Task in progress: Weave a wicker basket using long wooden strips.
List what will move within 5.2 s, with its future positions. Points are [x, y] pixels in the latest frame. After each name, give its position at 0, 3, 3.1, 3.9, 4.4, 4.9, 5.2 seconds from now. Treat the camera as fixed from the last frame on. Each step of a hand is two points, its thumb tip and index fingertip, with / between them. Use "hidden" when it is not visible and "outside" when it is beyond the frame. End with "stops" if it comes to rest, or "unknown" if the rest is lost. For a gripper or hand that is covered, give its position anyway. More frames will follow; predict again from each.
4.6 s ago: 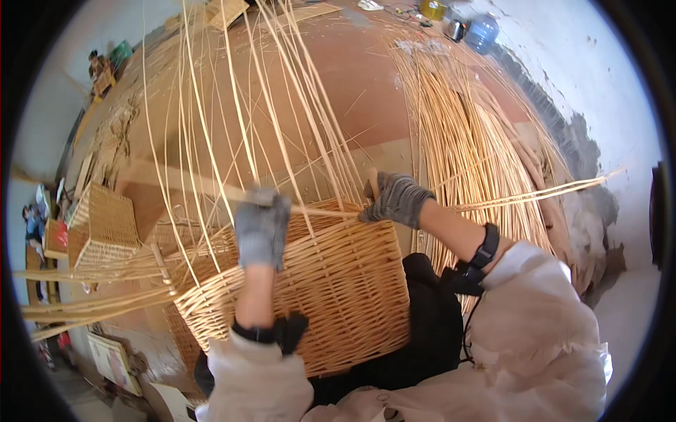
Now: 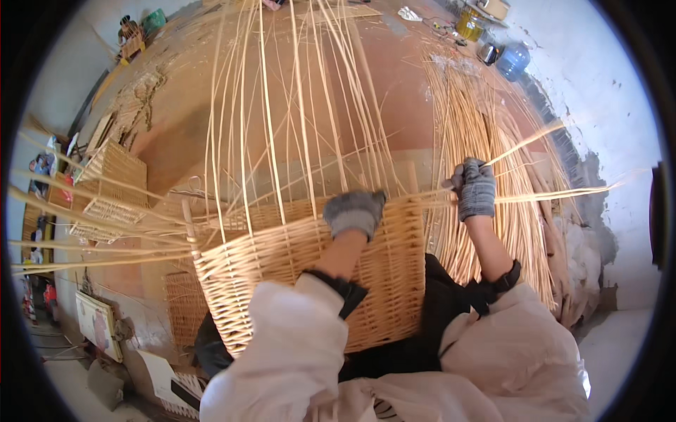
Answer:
unfinished wicker basket: [317, 274] [301, 281] [300, 283] [322, 276] [329, 268] [315, 274] [327, 262]
long wicker strip: hidden [391, 167] [298, 159] [396, 182] [461, 126] [373, 174] [420, 165]
left hand: [385, 196]/[364, 207] [280, 234]/[268, 230] [278, 229]/[267, 234] [331, 216]/[320, 212] [323, 181]/[306, 172] [333, 186]/[321, 181] [419, 220]/[396, 176]
right hand: [466, 152]/[458, 151] [328, 178]/[331, 177] [302, 176]/[296, 167] [388, 166]/[389, 162] [427, 147]/[429, 132] [409, 163]/[406, 156] [423, 148]/[424, 149]

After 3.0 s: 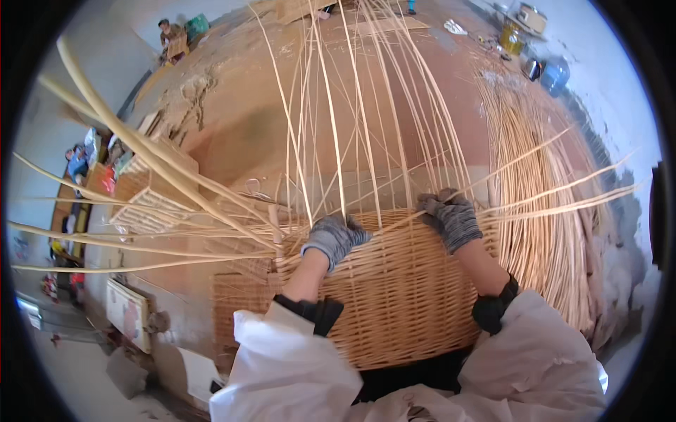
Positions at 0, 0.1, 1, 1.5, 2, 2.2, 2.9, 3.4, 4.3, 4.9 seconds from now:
unfinished wicker basket: [386, 285] [381, 287] [405, 282] [416, 274] [393, 280] [416, 268] [396, 289] [378, 289] [388, 290] [389, 286]
long wicker strip: [481, 181] [391, 166] [482, 196] [538, 148] [460, 186] [501, 181] hidden hidden hidden hidden
long wicker strip: hidden hidden hidden hidden hidden hidden hidden [386, 102] [446, 154] [326, 131]
left hand: [368, 238]/[353, 233] [366, 232]/[351, 236] [420, 224]/[407, 219] [416, 189]/[398, 179] [417, 195]/[404, 189] [498, 233]/[480, 190] [349, 255]/[331, 242] [316, 261]/[304, 251] [308, 260]/[300, 250] [380, 263]/[337, 221]
right hand: [422, 186]/[425, 186] [394, 182]/[389, 173] [477, 180]/[477, 177] [509, 165]/[510, 150] [492, 178]/[489, 172] [504, 165]/[504, 166] [443, 210]/[441, 200] [335, 203]/[343, 196] [429, 181]/[423, 194] [329, 145]/[332, 134]

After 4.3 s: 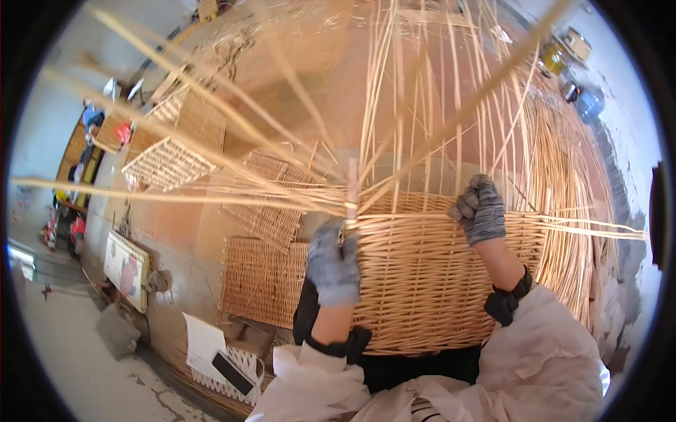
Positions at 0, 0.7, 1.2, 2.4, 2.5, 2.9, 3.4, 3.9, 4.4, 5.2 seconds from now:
unfinished wicker basket: [433, 276] [424, 273] [439, 268] [433, 264] [428, 268] [429, 280] [420, 275] [414, 275] [407, 279] [398, 281]
long wicker strip: [502, 153] [381, 105] [521, 174] [508, 155] [547, 225] hidden hidden hidden hidden hidden
left hand: [350, 236]/[343, 224] [418, 249]/[379, 199] [423, 200]/[406, 193] [510, 235]/[491, 201] [512, 233]/[494, 204] [341, 236]/[312, 222] [341, 216]/[338, 215] [352, 213]/[354, 210] [350, 220]/[344, 223] [378, 239]/[362, 222]
right hand: [481, 174]/[476, 186] [382, 120]/[386, 110] [492, 185]/[490, 188] [503, 163]/[501, 143] [550, 206]/[551, 194] [474, 231]/[468, 226] [393, 222]/[396, 218] [385, 219]/[388, 209] [375, 228]/[375, 209] [389, 220]/[394, 209]

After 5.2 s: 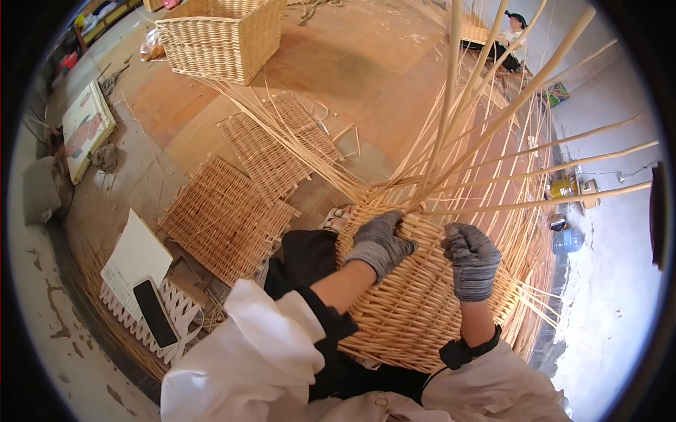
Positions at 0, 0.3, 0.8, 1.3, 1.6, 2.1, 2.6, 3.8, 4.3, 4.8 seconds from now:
unfinished wicker basket: [417, 290] [402, 272] [397, 264] [410, 280] [405, 283] [424, 300] [418, 293] [435, 306] [434, 307] [428, 304]
long wicker strip: hidden hidden [469, 107] [448, 103] [506, 134] [468, 252] [442, 188] [513, 287] [538, 263] [508, 227]
left hand: [415, 244]/[400, 221] [416, 244]/[392, 219] [419, 235]/[398, 213] [418, 236]/[398, 213] [409, 233]/[398, 207] [401, 225]/[395, 202] [409, 196]/[391, 190] [443, 259]/[428, 240] [463, 242]/[425, 224] [480, 271]/[462, 261]
right hand: [449, 234]/[453, 228] [427, 200]/[434, 192] [431, 158]/[442, 167] [417, 156]/[436, 164] [421, 184]/[430, 187] [466, 245]/[460, 242] [465, 172]/[463, 174] [498, 267]/[499, 271] [513, 268]/[509, 260] [502, 229]/[500, 232]

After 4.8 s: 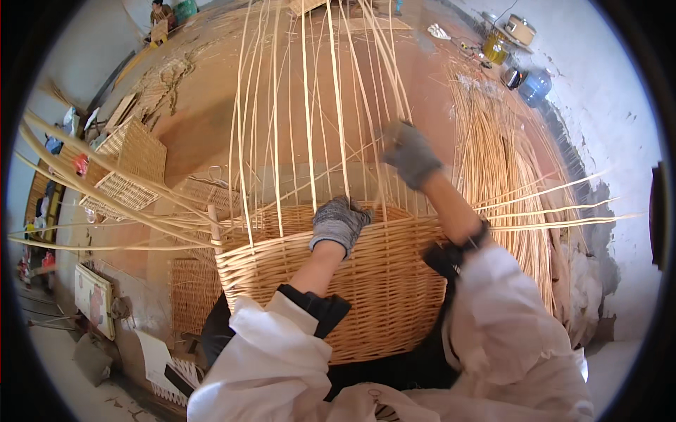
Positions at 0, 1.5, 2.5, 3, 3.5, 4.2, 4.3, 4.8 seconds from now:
unfinished wicker basket: [338, 283] [354, 267] [349, 268] [356, 270] [334, 283] [327, 289] [326, 291] [337, 273]
long wicker strip: [393, 142] [467, 172] hidden hidden hidden hidden hidden hidden
long wicker strip: hidden hidden hidden hidden hidden [369, 163] [341, 153] [117, 298]
left hand: [379, 216]/[357, 218] [445, 241]/[427, 198] [518, 234]/[504, 222] [394, 197]/[399, 201] [255, 253]/[242, 239] [261, 249]/[248, 233] [262, 250]/[250, 233] [250, 250]/[239, 236]
right hand: [388, 150]/[387, 155] [474, 175]/[475, 172] [466, 185]/[455, 171] [437, 221]/[444, 212] [481, 181]/[472, 176] [250, 231]/[251, 223] [246, 231]/[247, 224] [176, 275]/[187, 264]

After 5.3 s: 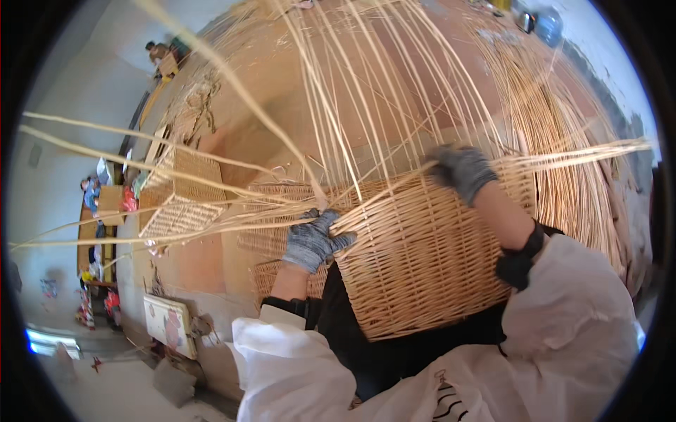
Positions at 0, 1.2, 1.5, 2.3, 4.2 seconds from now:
unfinished wicker basket: [428, 248] [446, 239] [447, 237] [447, 236] [428, 249]
long wicker strip: [423, 169] [537, 118] [431, 75] [578, 119] hidden
left hand: [351, 236]/[333, 214] [401, 140]/[373, 132] [443, 165]/[423, 168] [477, 138]/[459, 126] [346, 219]/[332, 211]
right hand: [418, 167]/[418, 171] [474, 145]/[473, 144] [430, 85]/[427, 64] [522, 143]/[521, 137] [383, 165]/[383, 165]

